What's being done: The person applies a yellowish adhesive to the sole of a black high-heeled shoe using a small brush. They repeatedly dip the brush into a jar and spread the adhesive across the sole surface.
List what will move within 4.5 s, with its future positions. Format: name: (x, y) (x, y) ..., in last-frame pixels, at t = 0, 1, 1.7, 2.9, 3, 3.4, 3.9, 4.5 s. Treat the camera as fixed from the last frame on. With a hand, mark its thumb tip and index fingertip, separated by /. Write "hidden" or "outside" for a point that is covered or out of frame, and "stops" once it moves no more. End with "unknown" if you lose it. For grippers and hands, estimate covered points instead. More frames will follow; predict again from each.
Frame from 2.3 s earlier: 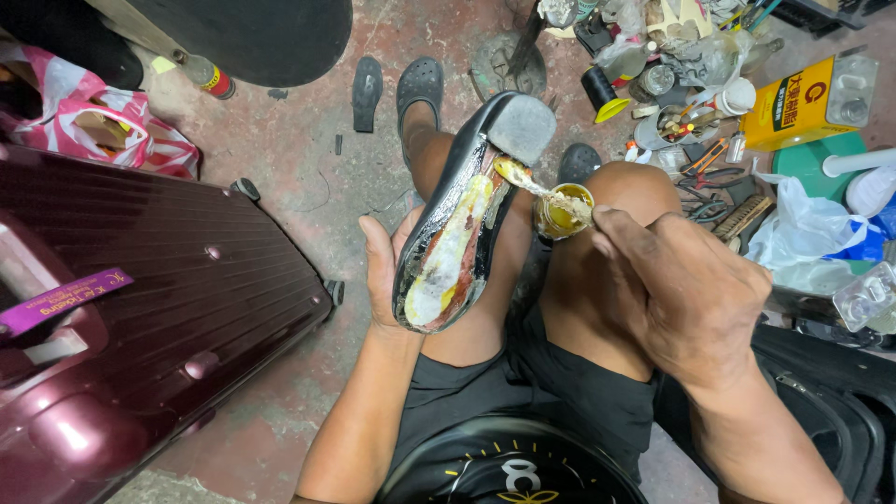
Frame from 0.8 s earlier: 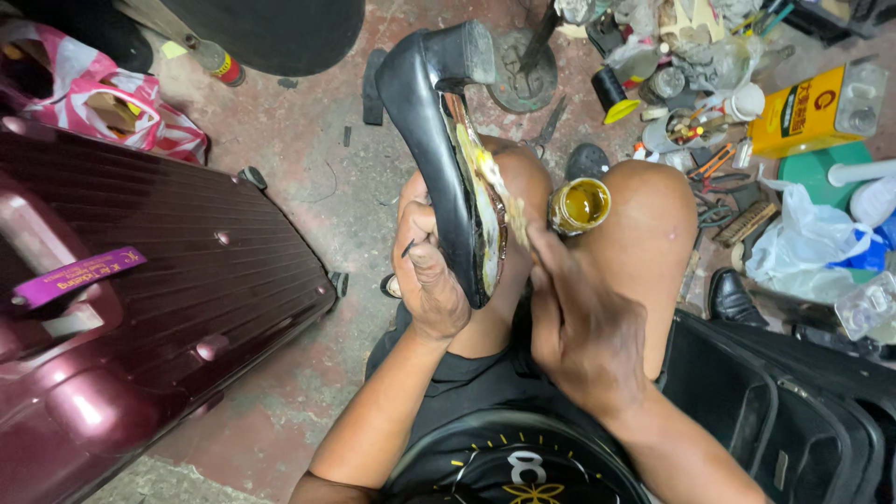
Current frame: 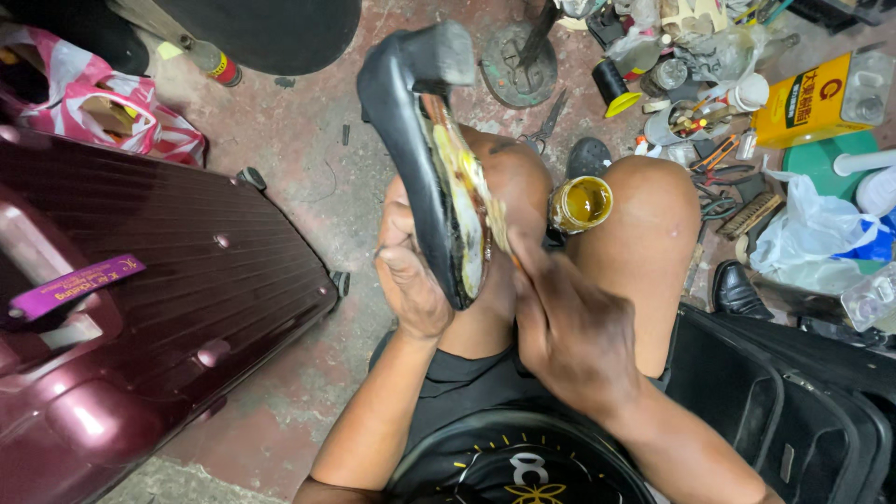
black high-heeled shoe: (427, 161) (431, 166) (439, 172) (457, 167) (458, 170) (463, 170) (469, 175) (463, 170)
small glue-crusted brush: (496, 218) (518, 219) (633, 223) (542, 213) (534, 203) (535, 199) (541, 205) (580, 254)
left hand: (390, 259)/(445, 234) (422, 268)/(460, 236) (384, 259)/(438, 240) (448, 271)/(472, 243) (450, 275)/(474, 243) (450, 276)/(474, 252) (461, 282)/(483, 254) (373, 232)/(445, 230)
right hand: (520, 278)/(515, 231) (545, 275)/(538, 228) (669, 262)/(686, 253) (578, 263)/(576, 225) (562, 254)/(558, 217) (559, 252)/(556, 214) (566, 261)/(562, 220) (619, 308)/(616, 274)

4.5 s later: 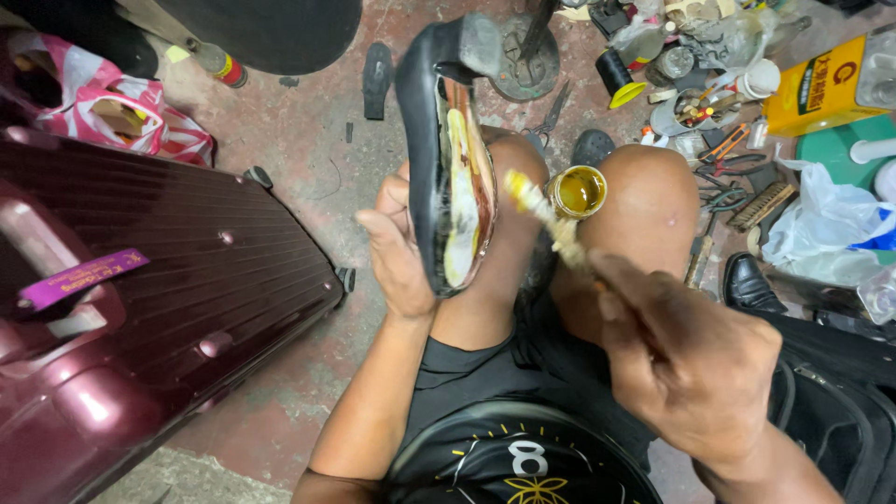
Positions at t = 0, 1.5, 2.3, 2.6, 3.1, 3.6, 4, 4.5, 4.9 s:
black high-heeled shoe: (447, 154) (417, 154) (445, 181) (449, 184) (462, 193) (462, 193) (457, 187) (450, 179) (451, 180)
small glue-crusted brush: (563, 235) (635, 219) (530, 227) (543, 231) (541, 255) (540, 282) (529, 247) (518, 248) (530, 228)
left hand: (356, 216)/(431, 216) (323, 179)/(413, 143) (339, 192)/(440, 164) (336, 196)/(439, 169) (341, 200)/(443, 172) (343, 201)/(445, 176) (347, 193)/(451, 170) (347, 188)/(448, 161) (347, 188)/(449, 161)
right hand: (603, 289)/(599, 255) (670, 290)/(655, 253) (583, 271)/(569, 236) (597, 281)/(588, 243) (601, 288)/(593, 249) (609, 315)/(599, 276) (587, 289)/(575, 253) (572, 291)/(558, 260) (579, 274)/(568, 239)

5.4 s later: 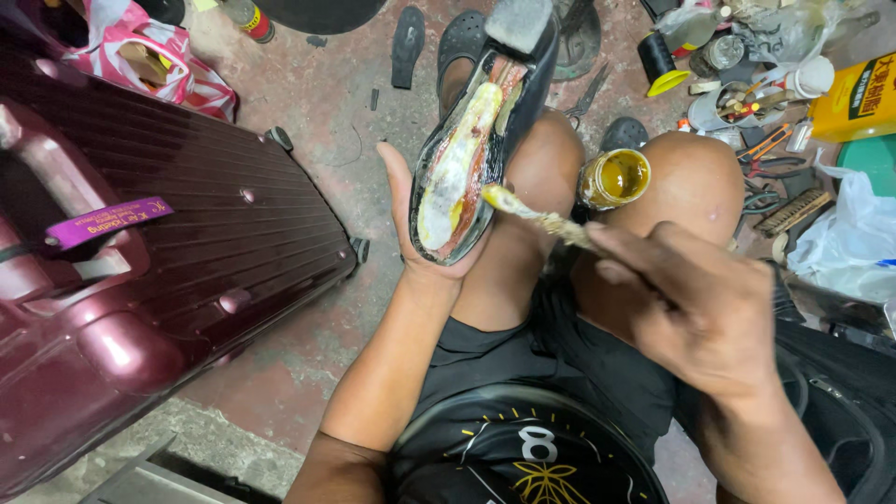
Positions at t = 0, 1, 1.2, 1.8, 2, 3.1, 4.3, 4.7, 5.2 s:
black high-heeled shoe: (476, 132) (426, 121) (420, 125) (435, 117) (453, 118) (525, 131) (414, 144) (437, 160) (463, 169)
small glue-crusted brush: (557, 225) (529, 237) (526, 234) (765, 210) (794, 194) (683, 178) (730, 183) (577, 200) (560, 170)
left hand: (377, 145)/(473, 119) (395, 226)/(454, 191) (394, 229)/(453, 198) (325, 166)/(408, 142) (340, 154)/(443, 114) (388, 174)/(488, 185) (303, 170)/(387, 150) (313, 192)/(402, 207) (328, 221)/(413, 239)
right hand: (614, 272)/(602, 230) (558, 296)/(548, 260) (554, 287)/(544, 254) (768, 301)/(726, 250) (746, 268)/(716, 240) (646, 237)/(619, 223) (743, 220)/(678, 207) (602, 214)/(611, 189) (595, 189)/(600, 158)

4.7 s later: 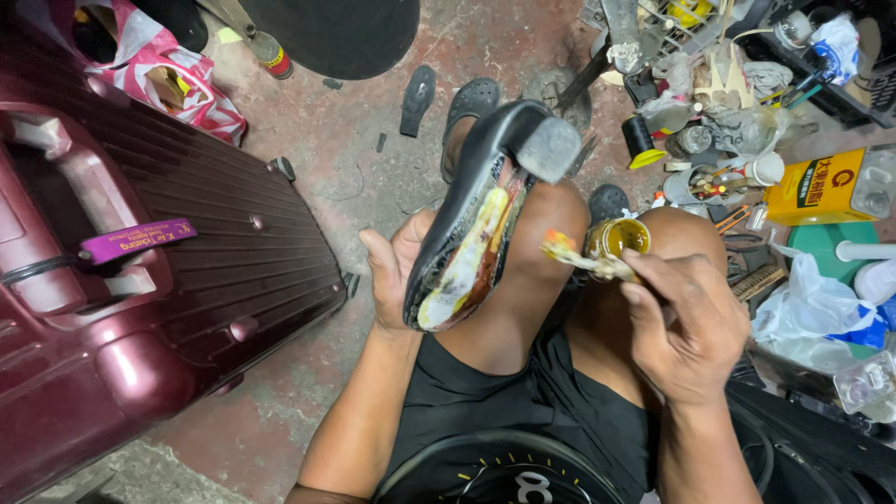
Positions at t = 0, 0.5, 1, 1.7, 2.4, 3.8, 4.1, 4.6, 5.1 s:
black high-heeled shoe: (479, 217) (512, 230) (526, 236) (521, 234) (519, 234) (508, 222) (499, 219) (484, 212) (485, 215)
small glue-crusted brush: (605, 266) (596, 240) (604, 241) (593, 256) (592, 254) (536, 282) (522, 288) (559, 308) (670, 270)
left hand: (359, 235)/(441, 256) (386, 267)/(454, 288) (400, 281)/(467, 298) (395, 271)/(461, 294) (389, 267)/(459, 291) (384, 246)/(464, 268) (379, 238)/(458, 272) (367, 218)/(452, 247) (364, 226)/(454, 232)
right hand: (626, 281)/(637, 260) (625, 259)/(636, 234) (629, 260)/(641, 234) (626, 274)/(626, 243) (628, 274)/(626, 245) (578, 298)/(566, 271) (568, 299)/(556, 275) (607, 325)/(598, 304) (707, 297)/(728, 298)

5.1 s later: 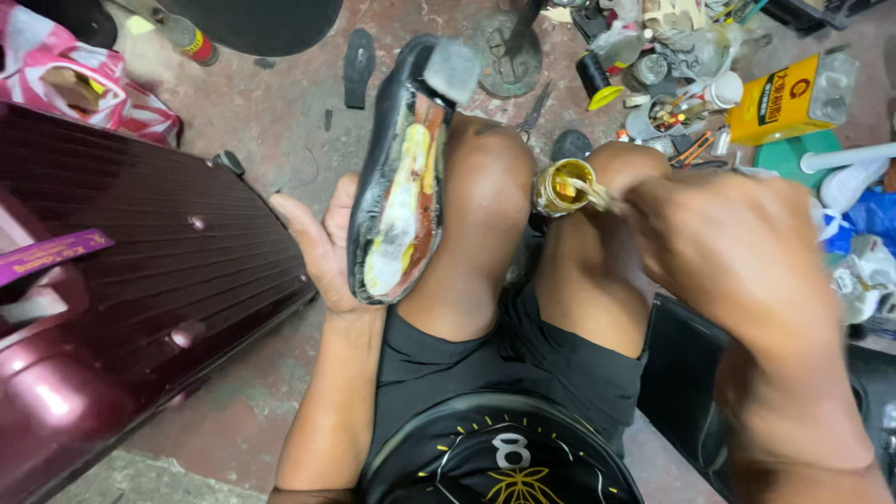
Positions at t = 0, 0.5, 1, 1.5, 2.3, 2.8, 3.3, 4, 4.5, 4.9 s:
black high-heeled shoe: (405, 171) (428, 151) (456, 152) (448, 147) (434, 153) (425, 155) (389, 155) (361, 146) (360, 156) (365, 150)
small glue-crusted brush: (599, 197) (652, 238) (525, 207) (490, 222) (492, 192) (470, 219) (443, 246) (431, 246) (410, 239) (436, 184)
left hand: (276, 201)/(372, 193) (296, 177)/(392, 195) (313, 191)/(414, 213) (315, 181)/(411, 207) (305, 183)/(399, 198) (307, 176)/(400, 185) (290, 169)/(375, 182) (269, 166)/(340, 152) (270, 179)/(344, 168) (277, 168)/(346, 138)
right hand: (637, 219)/(659, 217) (698, 243)/(676, 222) (556, 222)/(557, 197) (533, 232)/(524, 206) (527, 206)/(523, 182) (512, 227)/(502, 202) (489, 246)/(471, 225) (481, 263)/(463, 246) (460, 261)/(437, 240) (486, 213)/(476, 193)

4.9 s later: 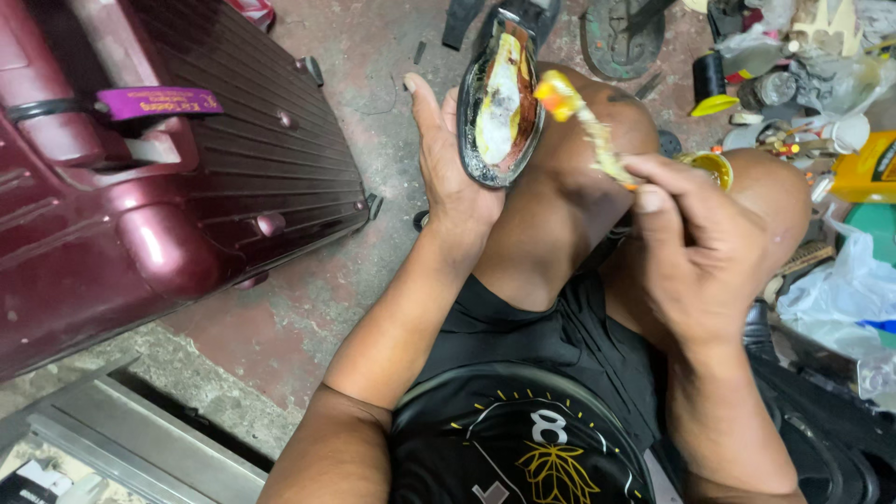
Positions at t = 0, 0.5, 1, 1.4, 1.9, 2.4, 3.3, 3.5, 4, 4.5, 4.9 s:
black high-heeled shoe: (503, 87) (497, 89) (502, 96) (528, 90) (538, 87) (568, 92) (556, 96) (557, 93) (495, 62) (428, 68) (416, 55)
small glue-crusted brush: (596, 140) (595, 199) (559, 256) (801, 218) (753, 243) (679, 208) (666, 178) (631, 221) (888, 174) (869, 162) hidden
left hand: (407, 82)/(488, 69) (408, 82)/(501, 49) (399, 82)/(502, 50) (422, 79)/(529, 72) (437, 80)/(533, 70) (461, 82)/(572, 80) (448, 88)/(556, 78) (447, 82)/(561, 76) (398, 50)/(487, 40) (418, 24)/(433, 52) (422, 29)/(419, 54)
right hand: (644, 187)/(639, 162) (633, 232)/(638, 202) (627, 292)/(620, 267) (846, 251)/(849, 240) (808, 268)/(778, 260) (724, 245)/(738, 207) (707, 215)/(718, 180) (682, 263)/(677, 229) outside/(887, 224) (881, 206)/(848, 204) (884, 243)/(845, 248)

